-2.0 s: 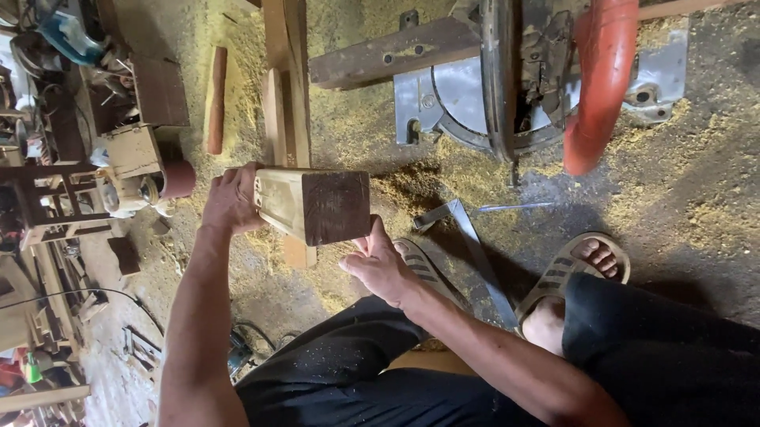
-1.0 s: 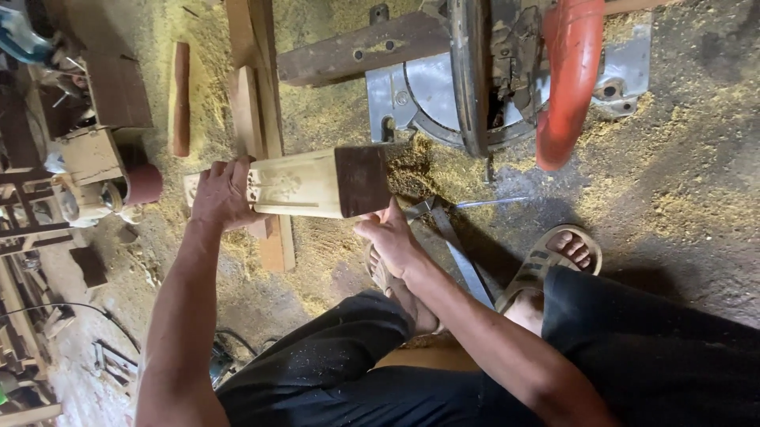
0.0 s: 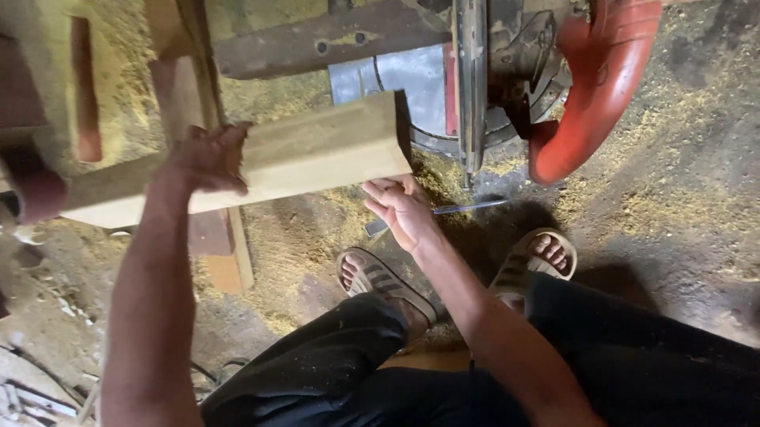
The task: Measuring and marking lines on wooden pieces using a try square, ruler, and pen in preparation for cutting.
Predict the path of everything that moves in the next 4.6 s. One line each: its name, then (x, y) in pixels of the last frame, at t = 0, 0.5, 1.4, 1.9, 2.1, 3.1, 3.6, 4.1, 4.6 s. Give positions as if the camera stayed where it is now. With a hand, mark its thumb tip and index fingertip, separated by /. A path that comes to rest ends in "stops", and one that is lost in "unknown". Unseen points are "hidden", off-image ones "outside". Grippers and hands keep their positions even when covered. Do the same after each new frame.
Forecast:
thick pale wooden post with dark end: (255, 164) (246, 125) (231, 221) (39, 342) (13, 328) (21, 337) outside outside outside
blue ballpoint pen: (470, 206) (470, 206) (470, 206) (470, 206) (470, 206) (470, 206) (470, 206) (470, 206) (392, 176)
left hand: (251, 195)/(249, 135) (304, 166)/(280, 72) (245, 246)/(216, 179) (67, 330)/outside (32, 327)/outside (92, 379)/outside outside outside outside
right hand: (377, 196)/(383, 171) (368, 186)/(372, 160) (323, 182)/(290, 177) (1, 397)/(7, 375) (3, 378)/outside (116, 383)/(93, 351) (125, 316)/(82, 260) (439, 231)/(436, 219) (395, 197)/(397, 177)

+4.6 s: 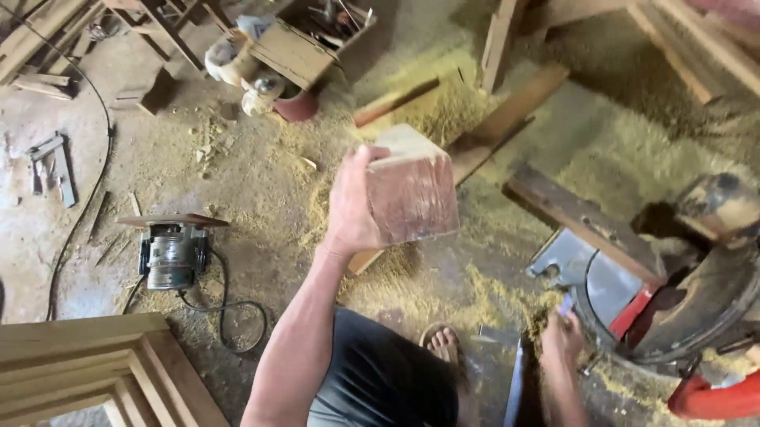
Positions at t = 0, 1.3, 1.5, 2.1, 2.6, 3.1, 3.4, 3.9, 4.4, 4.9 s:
thick pale wooden post with dark end: (408, 180) (398, 187) (380, 185) (413, 189) (420, 186) (419, 186) (421, 186) (421, 186) (425, 186) (386, 235)
blue ballpoint pen: (565, 305) (513, 243) (498, 241) (494, 293) (461, 288) (461, 286) (464, 286) (475, 284) (537, 266) (472, 311)
left hand: (419, 225)/(383, 156) (401, 220)/(358, 153) (330, 155)/(358, 156) (422, 245)/(384, 168) (427, 239)/(387, 168) (429, 238)/(385, 169) (433, 243)/(388, 170) (434, 244)/(389, 170) (430, 237)/(393, 168) (397, 298)/(353, 224)
right hand: (551, 318)/(556, 309) (463, 234)/(462, 227) (447, 236)/(445, 230) (459, 255)/(459, 258) (430, 262)/(435, 255) (431, 259)/(436, 251) (436, 259)/(440, 251) (446, 256)/(448, 250) (505, 244)/(505, 219) (430, 296)/(443, 288)

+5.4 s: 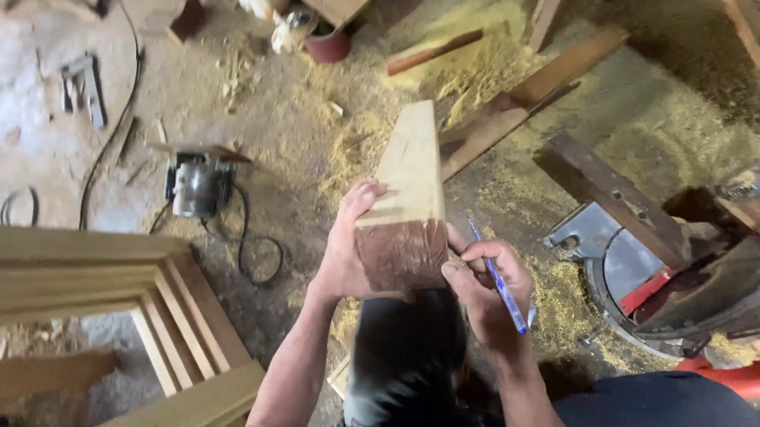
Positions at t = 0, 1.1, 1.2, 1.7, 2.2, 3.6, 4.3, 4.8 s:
blue ballpoint pen: (498, 276) hidden hidden (608, 287) (481, 320) (503, 278) (474, 312) (423, 311)
metal try square: (531, 316) (529, 322) (535, 305) (622, 200) (421, 293) (436, 279) (432, 282) (398, 287)
left hand: (413, 300)/(372, 195) (411, 302)/(358, 200) (412, 303)/(361, 202) (347, 236)/(339, 180) (356, 308)/(351, 291) (369, 282)/(373, 274) stops
right hand: (445, 266)/(463, 260) (510, 340)/(528, 345) (513, 326)/(531, 332) (589, 264)/(610, 261) (443, 314)/(443, 310) (469, 270)/(468, 264) (429, 300)/(425, 288) (390, 302)/(379, 293)

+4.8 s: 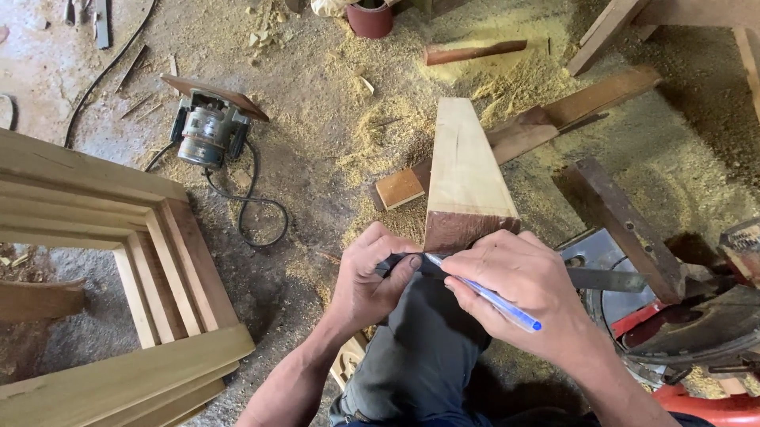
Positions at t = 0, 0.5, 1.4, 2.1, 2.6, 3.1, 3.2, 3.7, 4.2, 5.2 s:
blue ballpoint pen: (484, 293) (540, 316) (553, 323) (506, 307) (483, 300) (491, 296) (489, 296) (484, 304) (501, 307) (659, 328)
metal try square: (437, 268) (468, 269) (470, 269) (447, 267) (588, 276) (436, 266) (436, 266) (435, 265) (445, 266) (488, 267)
right hand: (448, 278)/(442, 268) (498, 294)/(492, 282) (512, 302)/(507, 285) (471, 282)/(462, 280) (446, 278)/(440, 269) (453, 277)/(445, 270) (454, 278)/(444, 270) (453, 278)/(445, 271) (467, 277)/(459, 277) (606, 295)/(589, 275)

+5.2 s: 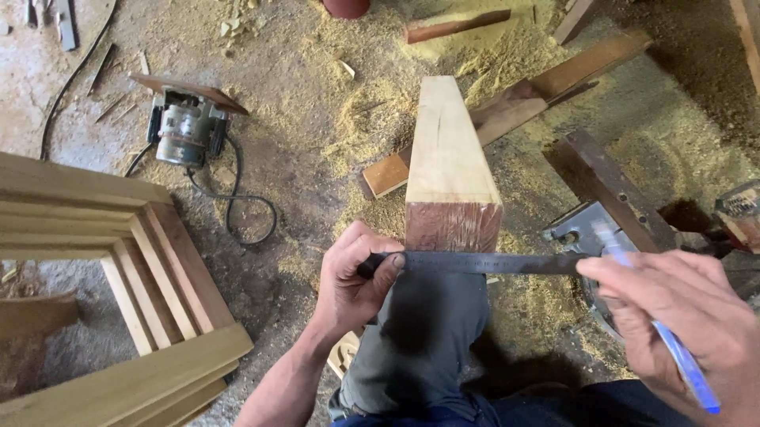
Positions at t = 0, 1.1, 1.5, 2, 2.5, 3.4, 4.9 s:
blue ballpoint pen: (657, 320) (540, 273) (539, 266) (539, 265) (574, 287) (475, 295) (471, 297)
metal try square: (475, 262) (455, 265) (457, 259) (456, 259) (456, 262) (419, 257) (422, 257)
left hand: (399, 261)/(402, 258) (393, 259)/(397, 250) (409, 267)/(397, 245) (401, 270)/(395, 244) (399, 273)/(396, 244) (397, 270)/(395, 241) (403, 268)/(397, 237)
right hand: (600, 285)/(582, 266) (515, 259)/(505, 253) (519, 249)/(500, 246) (516, 253)/(500, 248) (535, 271)/(530, 220) (447, 282)/(436, 272) (450, 277)/(438, 275)

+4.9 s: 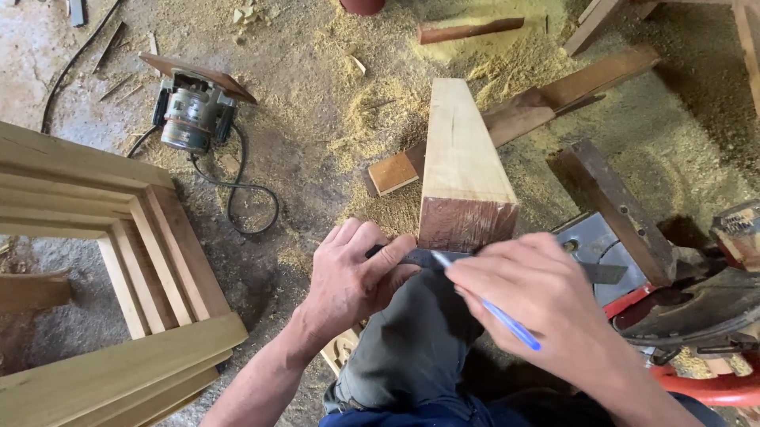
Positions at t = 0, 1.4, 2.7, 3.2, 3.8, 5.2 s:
blue ballpoint pen: (487, 302) (488, 294) (485, 296) (684, 340) (631, 359) (547, 256)
metal try square: (437, 260) (430, 258) (425, 259) (491, 271) (460, 325) (337, 249)
left hand: (418, 270)/(412, 239) (425, 268)/(417, 242) (423, 271)/(418, 241) (423, 277)/(416, 254) (369, 313)/(356, 292) (375, 253)/(390, 242)
right hand: (466, 281)/(455, 279) (462, 279)/(451, 271) (456, 275)/(443, 270) (624, 307)/(612, 293) (589, 350)/(587, 333) (477, 264)/(534, 246)

